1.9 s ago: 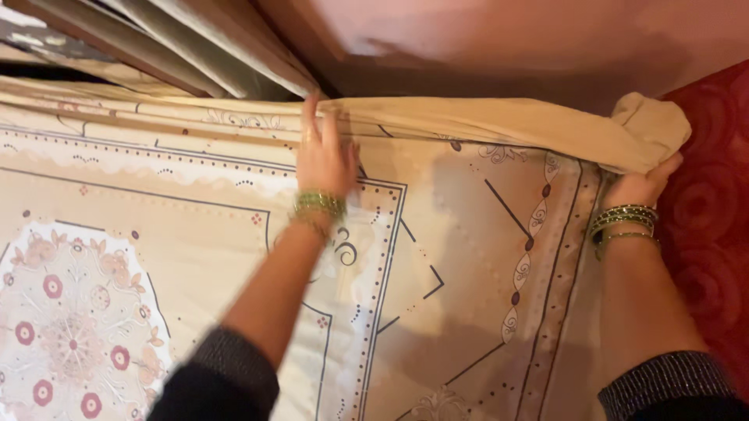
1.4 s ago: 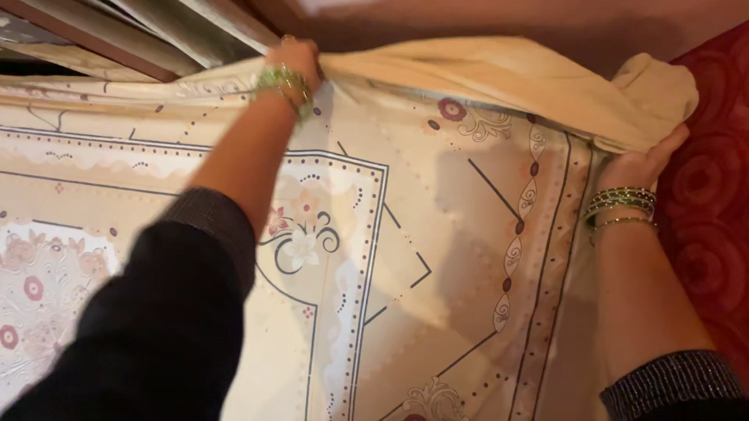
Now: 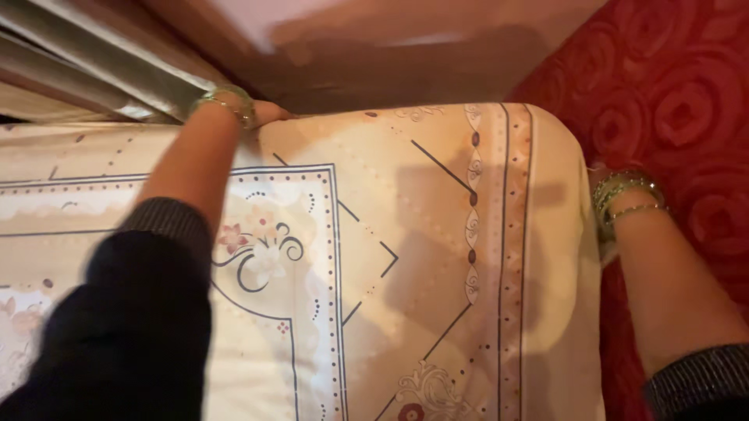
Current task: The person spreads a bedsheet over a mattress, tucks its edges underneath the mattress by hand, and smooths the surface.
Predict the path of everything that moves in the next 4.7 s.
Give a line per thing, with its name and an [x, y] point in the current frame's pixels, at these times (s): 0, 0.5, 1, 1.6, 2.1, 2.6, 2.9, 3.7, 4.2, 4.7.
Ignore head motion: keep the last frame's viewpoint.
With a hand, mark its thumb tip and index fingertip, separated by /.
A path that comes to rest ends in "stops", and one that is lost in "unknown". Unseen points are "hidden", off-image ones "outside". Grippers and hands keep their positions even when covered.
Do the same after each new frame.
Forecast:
beige floral patterned bedsheet: [328, 263] [343, 257] [349, 231] [355, 219] [361, 257] [377, 257] [382, 253] [334, 214] [320, 231] [344, 243]
left hand: [292, 108]/[288, 122] [296, 89]/[284, 81] [594, 215]/[623, 183] [585, 209]/[620, 179] [603, 229]/[574, 208] [595, 224]/[594, 203] [586, 200]/[577, 186] [569, 323]/[574, 289] outside/[581, 413] outside
right hand: [583, 140]/[581, 132] [619, 219]/[642, 198] [595, 289]/[586, 299] [594, 322]/[629, 306] [580, 344]/[587, 328] [592, 361]/[566, 331] [585, 340]/[556, 326] outside outside outside

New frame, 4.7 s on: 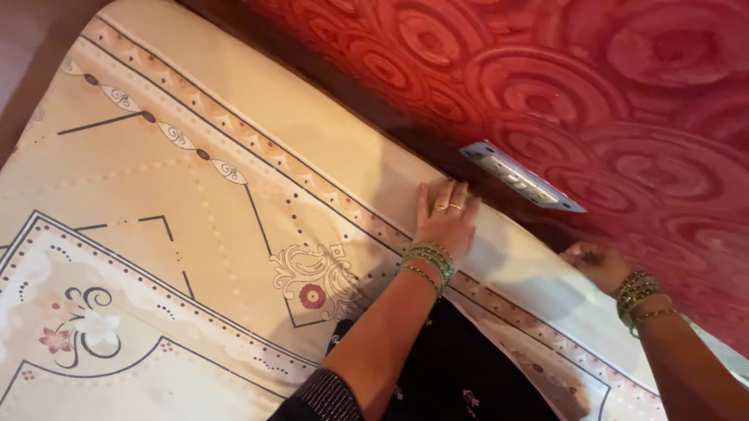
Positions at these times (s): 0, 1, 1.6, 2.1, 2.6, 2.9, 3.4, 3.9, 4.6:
beige floral patterned bedsheet: [246, 246] [234, 249] [245, 246] [220, 262] [208, 310] stops
left hand: [472, 230]/[474, 197] [483, 231]/[482, 201] [499, 215]/[471, 194] [500, 201]/[474, 159] outside outside outside outside outside
right hand: [564, 259]/[560, 261] [540, 261]/[544, 260] [586, 273]/[590, 277] [546, 240]/[549, 219] [174, 257]/[136, 236] [78, 317]/[34, 304] outside outside outside

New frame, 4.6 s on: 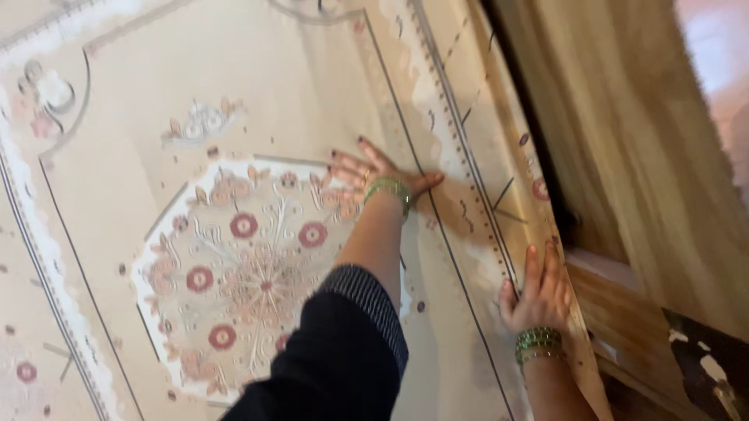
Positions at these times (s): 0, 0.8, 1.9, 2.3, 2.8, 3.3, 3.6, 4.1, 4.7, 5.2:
beige floral patterned bedsheet: [275, 216] [286, 206] [271, 156] [283, 143] [284, 168] [270, 168] [240, 136] [235, 120] [239, 101] [245, 112]
right hand: [506, 279]/[534, 245] [541, 173]/[545, 166] [534, 167]/[543, 184] [502, 184]/[523, 171] [480, 185]/[519, 171] [500, 89]/[504, 104] [488, 76]/[491, 97] [486, 103]/[495, 96] [451, 95]/[466, 106] [446, 94]/[479, 104]

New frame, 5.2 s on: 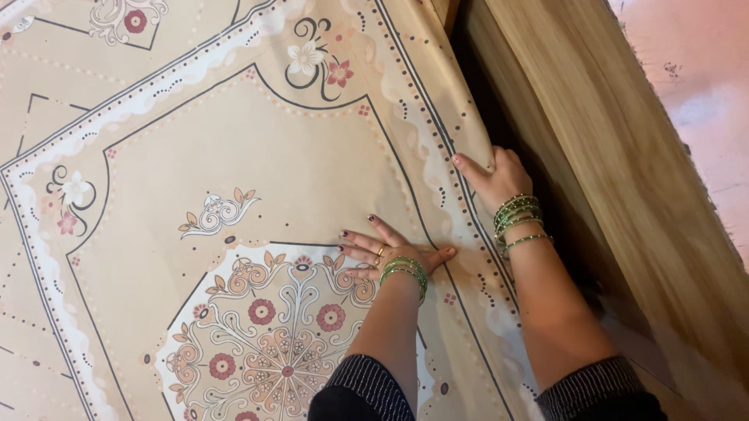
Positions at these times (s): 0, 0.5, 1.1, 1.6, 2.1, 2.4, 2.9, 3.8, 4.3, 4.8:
beige floral patterned bedsheet: [258, 216] [256, 217] [249, 213] [246, 211] [291, 230] [321, 278] [360, 337] [370, 314] [379, 311] [376, 315]
left hand: [456, 253]/[366, 218] [458, 251]/[366, 216] [454, 253]/[365, 218] [456, 256]/[365, 222] [455, 252]/[364, 217] [452, 253]/[365, 218] [532, 312]/[550, 286] [562, 283]/[549, 267] [576, 295]/[564, 258] [583, 292]/[563, 273]
right hand: [453, 163]/[487, 165] [479, 145]/[473, 157] [447, 169]/[475, 151] [460, 123]/[452, 129] [511, 287]/[551, 262] [572, 402]/[609, 379] [570, 399]/[601, 381] [585, 406]/[564, 379] [573, 401]/[606, 391] [596, 407]/[570, 382]

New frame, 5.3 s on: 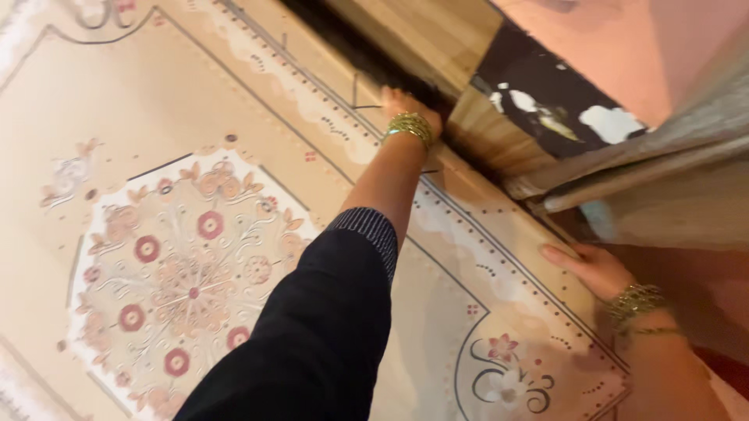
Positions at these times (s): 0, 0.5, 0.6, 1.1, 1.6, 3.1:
beige floral patterned bedsheet: [258, 222] [250, 210] [248, 198] [222, 168] stops
left hand: [431, 112]/[415, 107] [403, 169]/[375, 132] [404, 171]/[378, 135] [403, 169]/[378, 132] [405, 169]/[379, 131] [334, 298]/[297, 272]
right hand: [548, 251]/[547, 254] [531, 255]/[564, 240] [494, 237]/[520, 209] [475, 186]/[499, 194] [476, 190]/[501, 194] outside

